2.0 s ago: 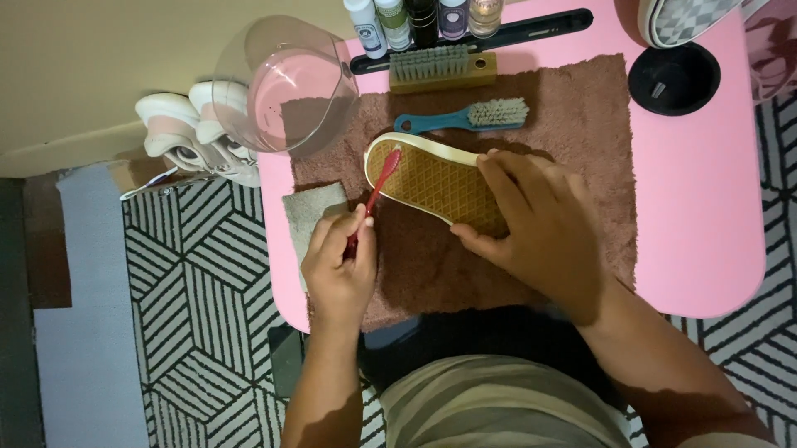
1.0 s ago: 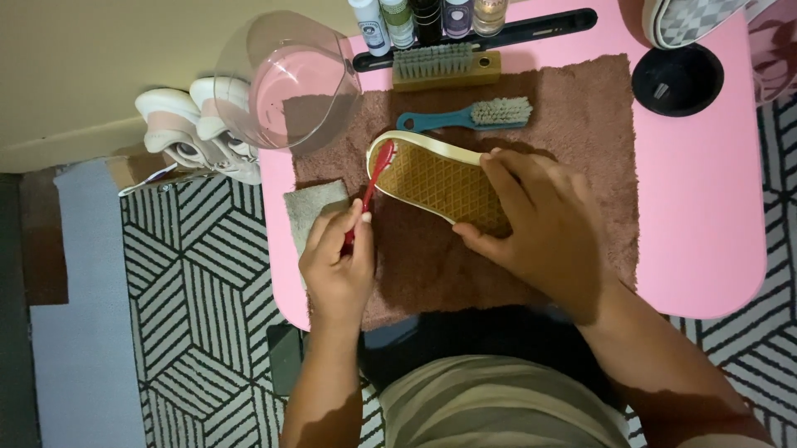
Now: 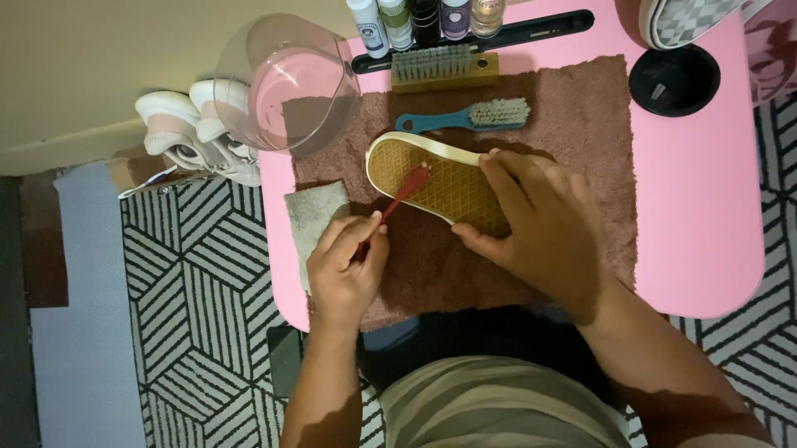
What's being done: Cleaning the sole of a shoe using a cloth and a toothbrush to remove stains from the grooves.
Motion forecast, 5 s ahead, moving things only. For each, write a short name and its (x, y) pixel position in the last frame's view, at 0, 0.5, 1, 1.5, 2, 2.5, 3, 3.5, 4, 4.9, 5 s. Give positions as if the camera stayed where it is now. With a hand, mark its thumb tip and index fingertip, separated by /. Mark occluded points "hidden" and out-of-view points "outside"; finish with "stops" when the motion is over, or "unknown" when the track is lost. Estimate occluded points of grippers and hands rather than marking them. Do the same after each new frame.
red toothbrush: (394, 205) (404, 212) (395, 205) (381, 196) (366, 191) (362, 190) (369, 193) (385, 199) (391, 206) (393, 205) (398, 210)
left hand: (382, 229)/(383, 218) (391, 233)/(389, 221) (385, 230)/(382, 218) (374, 225)/(370, 215) (364, 222)/(356, 212) (359, 220)/(355, 207) (363, 219)/(360, 208) (377, 226)/(374, 217) (382, 230)/(378, 221) (383, 232)/(380, 221) (388, 232)/(386, 225)

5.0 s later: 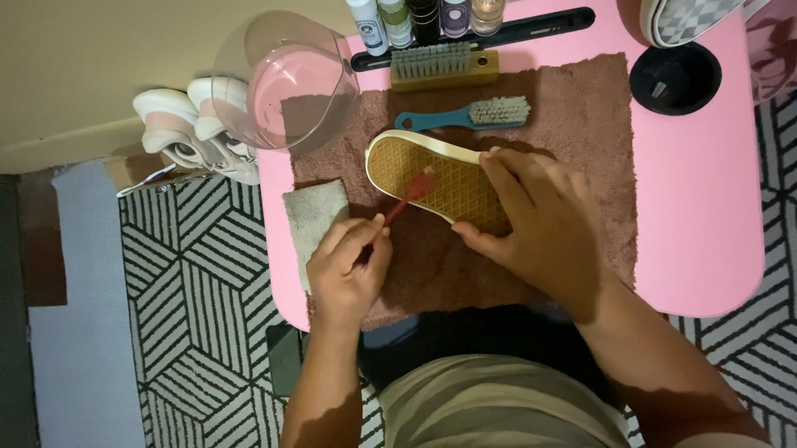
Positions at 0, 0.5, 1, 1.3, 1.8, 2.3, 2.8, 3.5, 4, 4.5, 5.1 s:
red toothbrush: (397, 209) (402, 215) (387, 216) (395, 224) (394, 223) (394, 227) (393, 229) (391, 228) (405, 224) (398, 228) (390, 222)
left hand: (387, 231)/(385, 224) (389, 234)/(387, 226) (375, 239)/(372, 227) (380, 238)/(380, 233) (378, 239)/(376, 234) (374, 248)/(375, 239) (374, 251)/(374, 240) (373, 255)/(373, 241) (386, 252)/(386, 239) (378, 257)/(379, 241) (371, 255)/(372, 237)

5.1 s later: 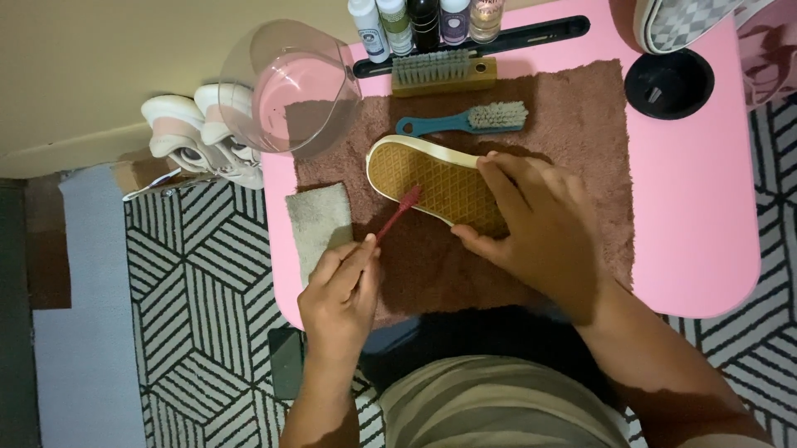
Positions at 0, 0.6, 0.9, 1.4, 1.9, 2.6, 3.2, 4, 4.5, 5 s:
red toothbrush: (390, 223) (387, 224) (393, 217) (394, 214) (396, 213) (391, 214) (385, 213) (373, 222) (384, 226) (368, 213)
left hand: (372, 255)/(372, 237) (369, 254)/(368, 240) (376, 250)/(375, 232) (376, 248)/(377, 228) (380, 247)/(380, 228) (375, 247)/(374, 228) (369, 246)/(367, 228) (361, 255)/(355, 240) (367, 259)/(364, 245) (358, 250)/(351, 235)

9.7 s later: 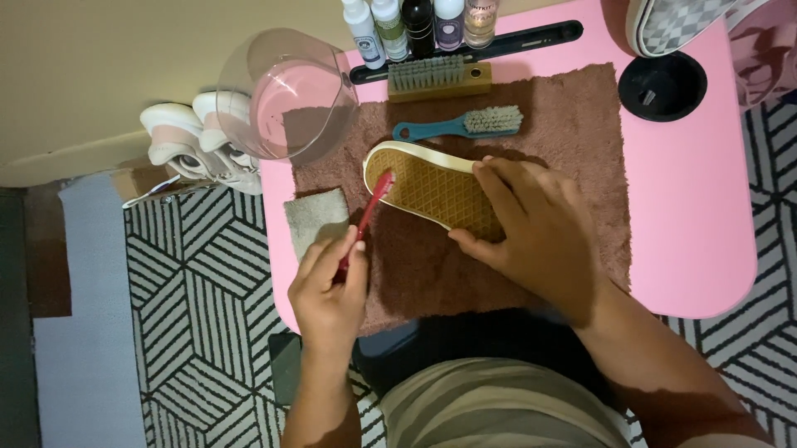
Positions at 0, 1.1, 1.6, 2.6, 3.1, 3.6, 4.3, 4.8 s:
red toothbrush: (367, 214) (374, 207) (366, 197) (359, 203) (353, 208) (359, 219) (361, 228) (381, 238)
left hand: (362, 250)/(356, 234) (367, 242)/(363, 219) (360, 234)/(353, 211) (357, 240)/(351, 218) (349, 248)/(342, 226) (355, 259)/(347, 237) (355, 267)/(350, 246) (372, 273)/(369, 251)

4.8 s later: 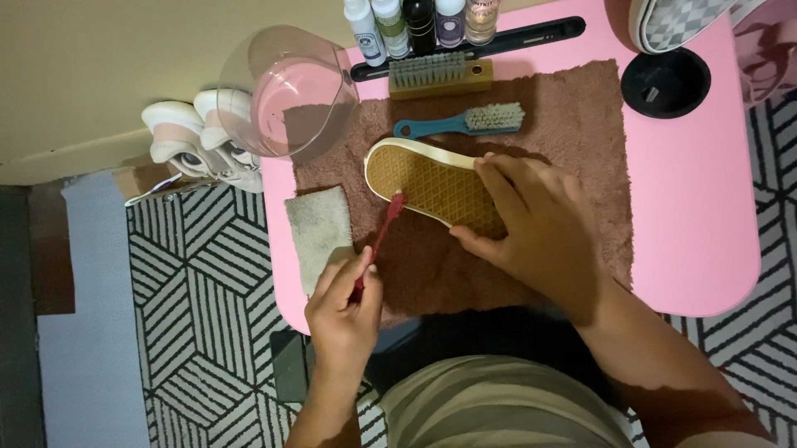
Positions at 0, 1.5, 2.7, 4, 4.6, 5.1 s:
red toothbrush: (381, 235) (385, 229) (386, 222) (362, 201) stops
left hand: (373, 270)/(370, 249) (376, 262)/(371, 240) (374, 258)/(371, 234) (357, 239)/(351, 217) (350, 236)/(344, 216) (350, 236)/(344, 217)

